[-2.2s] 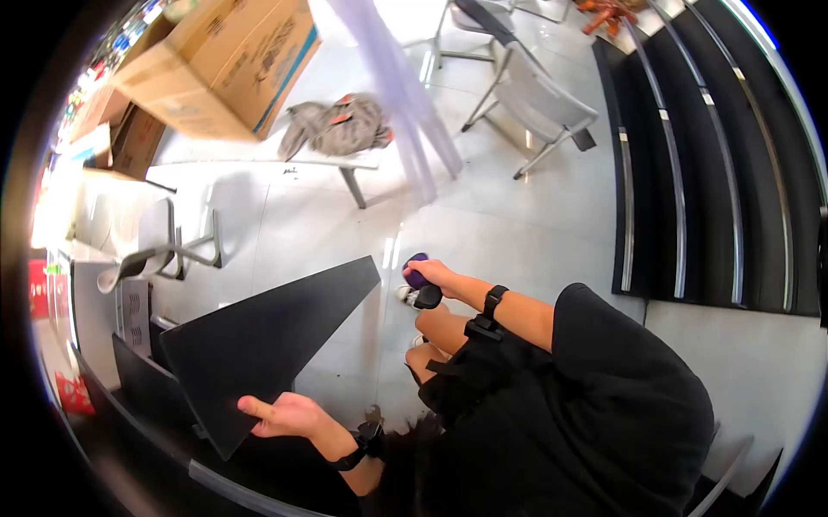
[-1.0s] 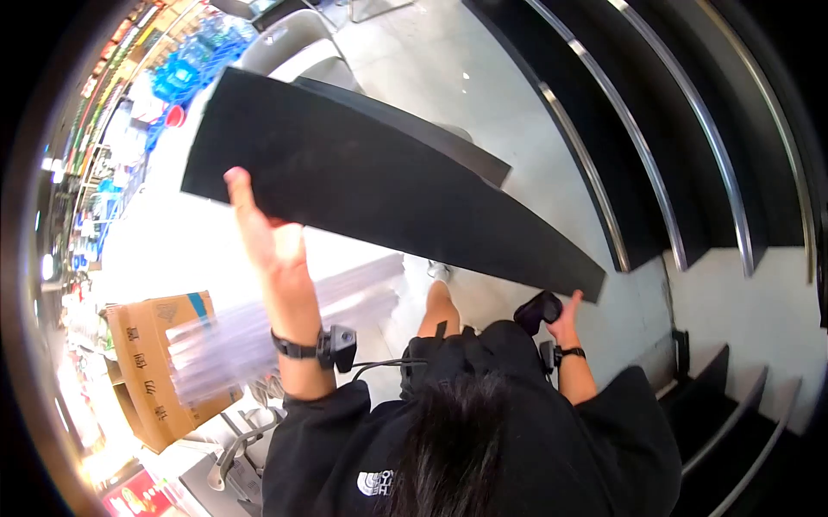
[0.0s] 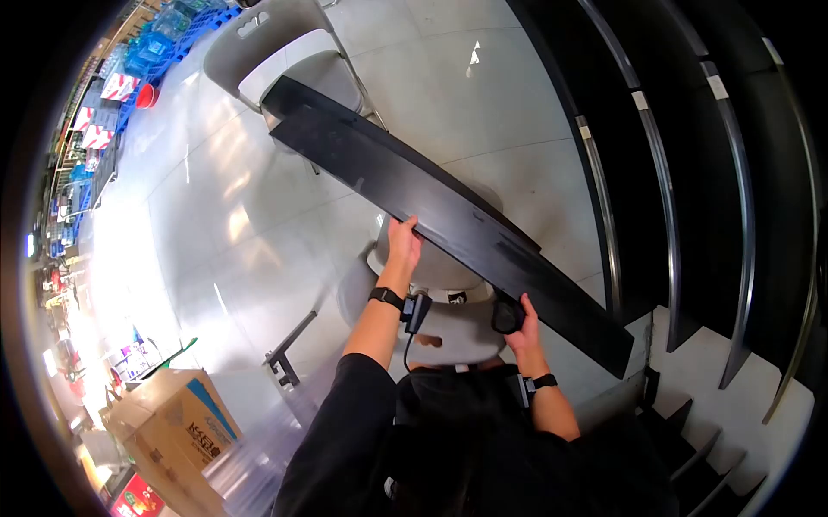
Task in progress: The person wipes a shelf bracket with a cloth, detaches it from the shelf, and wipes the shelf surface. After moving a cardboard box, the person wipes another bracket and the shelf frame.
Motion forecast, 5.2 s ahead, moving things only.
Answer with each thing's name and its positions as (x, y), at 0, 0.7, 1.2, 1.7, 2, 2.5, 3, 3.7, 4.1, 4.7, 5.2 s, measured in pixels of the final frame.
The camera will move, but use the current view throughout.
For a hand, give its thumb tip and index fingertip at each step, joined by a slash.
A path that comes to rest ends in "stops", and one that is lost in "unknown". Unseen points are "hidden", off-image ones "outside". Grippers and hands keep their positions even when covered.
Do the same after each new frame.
long narrow black panel: (440, 217) (389, 175) (405, 205) (444, 211) (472, 221) stops
dark purple cloth: (508, 311) (438, 242) (507, 292) (548, 338) (544, 317) (550, 264) (519, 320) (506, 445) (505, 504) (475, 516) outside
left hand: (412, 209)/(406, 196) (349, 156)/(346, 149) (343, 157)/(342, 163) (430, 207)/(424, 191) (482, 256)/(509, 240) (482, 250)/(505, 239) (489, 240)/(508, 233) (549, 325)/(561, 320) (497, 488)/(504, 496) (493, 506)/(490, 505) outside
right hand: (524, 289)/(511, 285) (458, 241)/(449, 245) (545, 303)/(535, 312) (567, 354)/(557, 345) (550, 319)/(544, 312) (539, 273)/(540, 274) (512, 329)/(508, 330) (498, 453)/(493, 449) outside outside outside

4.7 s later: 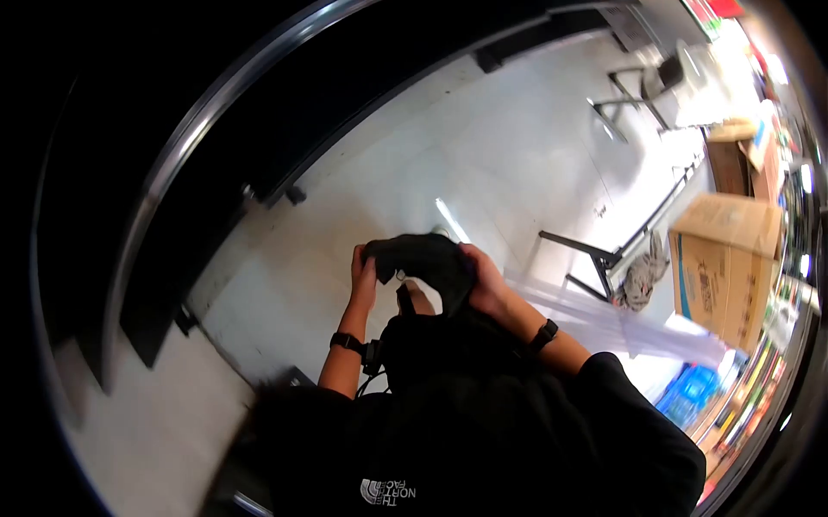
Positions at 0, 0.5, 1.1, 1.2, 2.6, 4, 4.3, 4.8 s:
dark purple cloth: (420, 258) (512, 187) (586, 70) (585, 56) (433, 87) (416, 77) (464, 86) (534, 28)
left hand: (374, 255)/(375, 248) (487, 155)/(502, 156) (575, 72)/(560, 46) (575, 61)/(563, 42) (426, 87)/(422, 83) (392, 83)/(390, 81) (446, 92)/(446, 87) (514, 28)/(503, 29)
right hand: (456, 243)/(438, 249) (557, 196)/(544, 188) (590, 69)/(579, 68) (591, 55)/(579, 55) (514, 33)/(517, 55) (476, 27)/(473, 45) (512, 47)/(510, 61) (592, 72)/(588, 79)

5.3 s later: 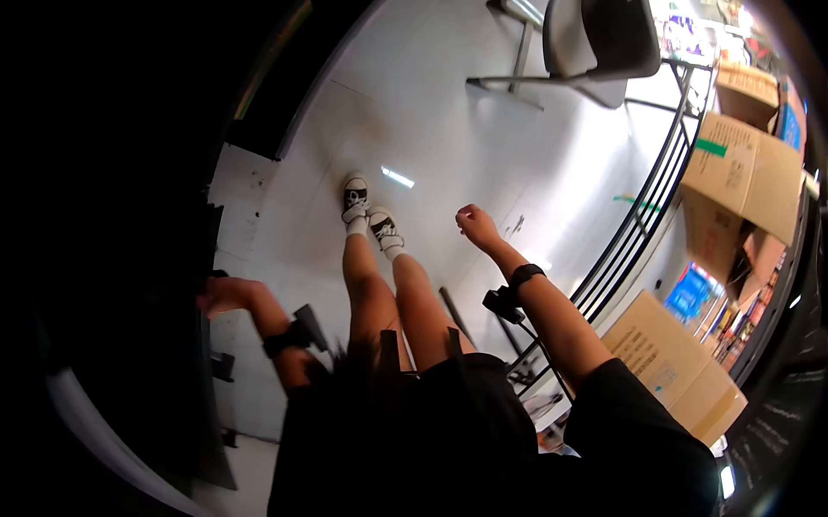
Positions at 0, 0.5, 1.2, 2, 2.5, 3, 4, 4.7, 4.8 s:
dark purple cloth: (201, 287) hidden hidden (161, 312) stops
small cardboard box with green stripe: (265, 71) (265, 71) (261, 48) (273, 61) (283, 59) (291, 74) (302, 49) (457, 143) (475, 161)
left hand: (203, 273)/(197, 289) (271, 176)/(265, 178) (218, 91)/(207, 107) (286, 85)/(280, 89) (289, 78)/(283, 77) (335, 93)/(328, 92) (237, 82)/(233, 79) (428, 125)/(429, 114) (452, 136)/(456, 124)
right hand: (458, 212)/(461, 210) (409, 192)/(411, 191) (401, 115)/(403, 117) (330, 75)/(330, 81) (275, 50)/(296, 44) (334, 71)/(338, 57) (357, 51)/(359, 47) (502, 185)/(502, 180) (511, 193)/(511, 188)

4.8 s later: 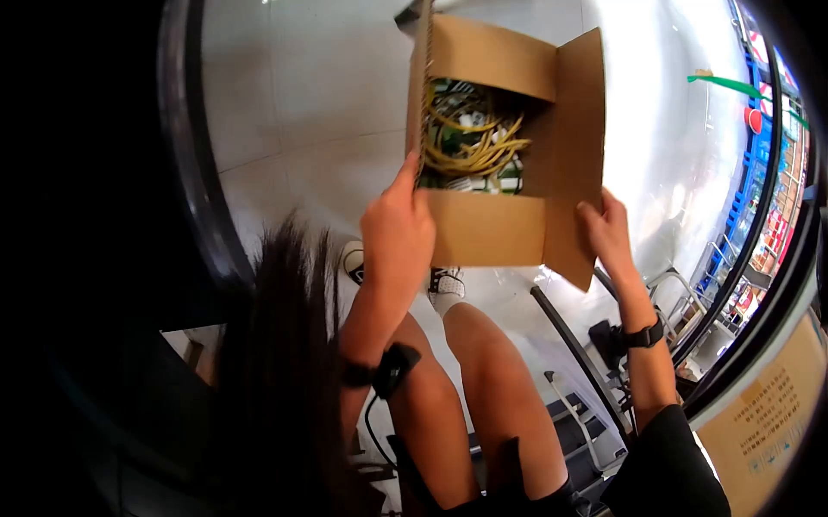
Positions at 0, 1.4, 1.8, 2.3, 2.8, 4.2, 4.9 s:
small cardboard box with green stripe: (492, 149) (499, 120) (485, 117) (485, 117) (485, 117) (458, 104) (450, 101)
left hand: (415, 187)/(407, 154) (406, 227)/(421, 200) (328, 263)/(324, 246) (231, 356)/(220, 367) (255, 355)/(222, 359) (252, 354)/(223, 361) (250, 350)/(222, 359)
right hand: (584, 201)/(579, 186) (485, 194)/(500, 170) (483, 191)/(495, 168) (483, 189)/(498, 166) (456, 223)/(447, 201) (376, 144)/(375, 113) (382, 133)/(379, 95)

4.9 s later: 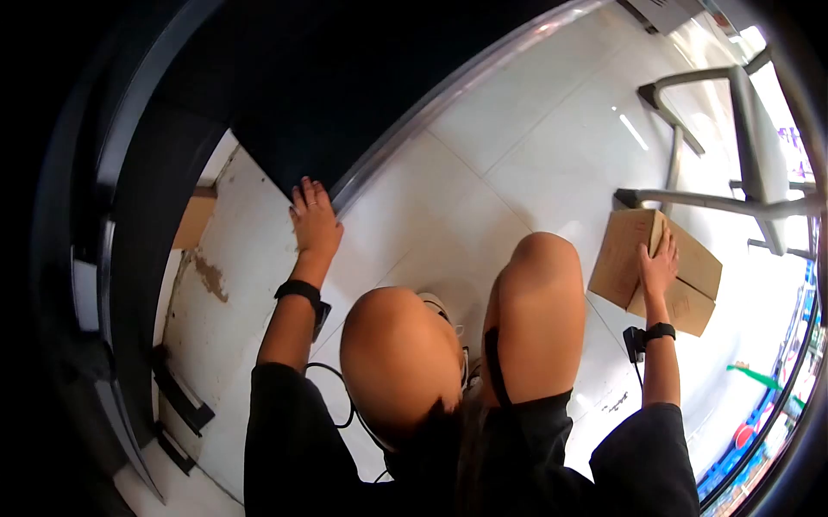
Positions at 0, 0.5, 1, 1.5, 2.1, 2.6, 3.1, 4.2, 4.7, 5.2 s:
wide black shelf with clear edge strip: (356, 65) (356, 65) (356, 65) (356, 65) (392, 43) (398, 54) (456, 64) (416, 80) (451, 58) (414, 57)
left hand: (334, 218)/(313, 178) (337, 216)/(315, 174) (328, 220)/(315, 177) (326, 221)/(314, 180) (329, 229)/(318, 193) (344, 241)/(331, 202) (379, 266)/(338, 243) (325, 250)/(326, 252) (302, 257)/(310, 252) (254, 274)/(273, 242)

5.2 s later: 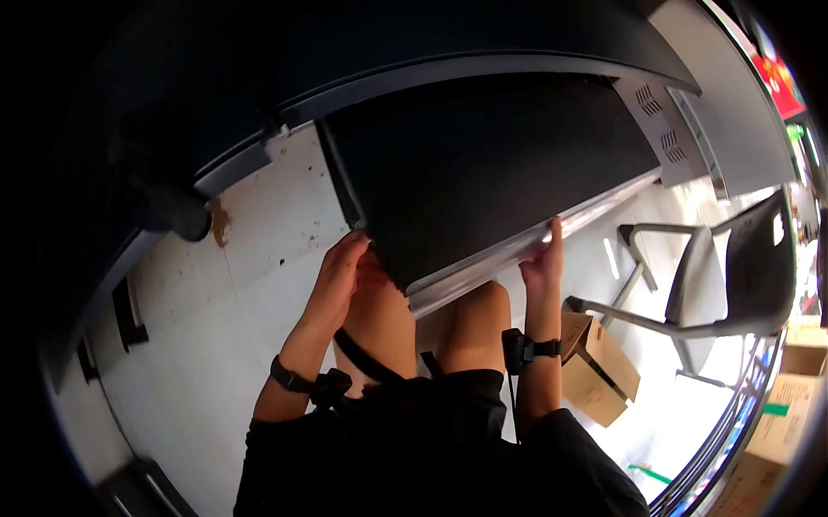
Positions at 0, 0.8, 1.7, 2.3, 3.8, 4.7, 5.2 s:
wide black shelf with clear edge strip: (498, 168) (506, 174) (525, 181) (541, 213) (809, 261) hidden (663, 12)
left hand: (365, 236)/(381, 224) (424, 262)/(433, 259) (421, 279)/(443, 279) (385, 303)/(405, 302) outside unknown
right hand: (562, 217)/(541, 211) (572, 213)/(559, 212) (632, 201)/(619, 195) (643, 203)/(643, 201) (819, 227)/(802, 221) unknown

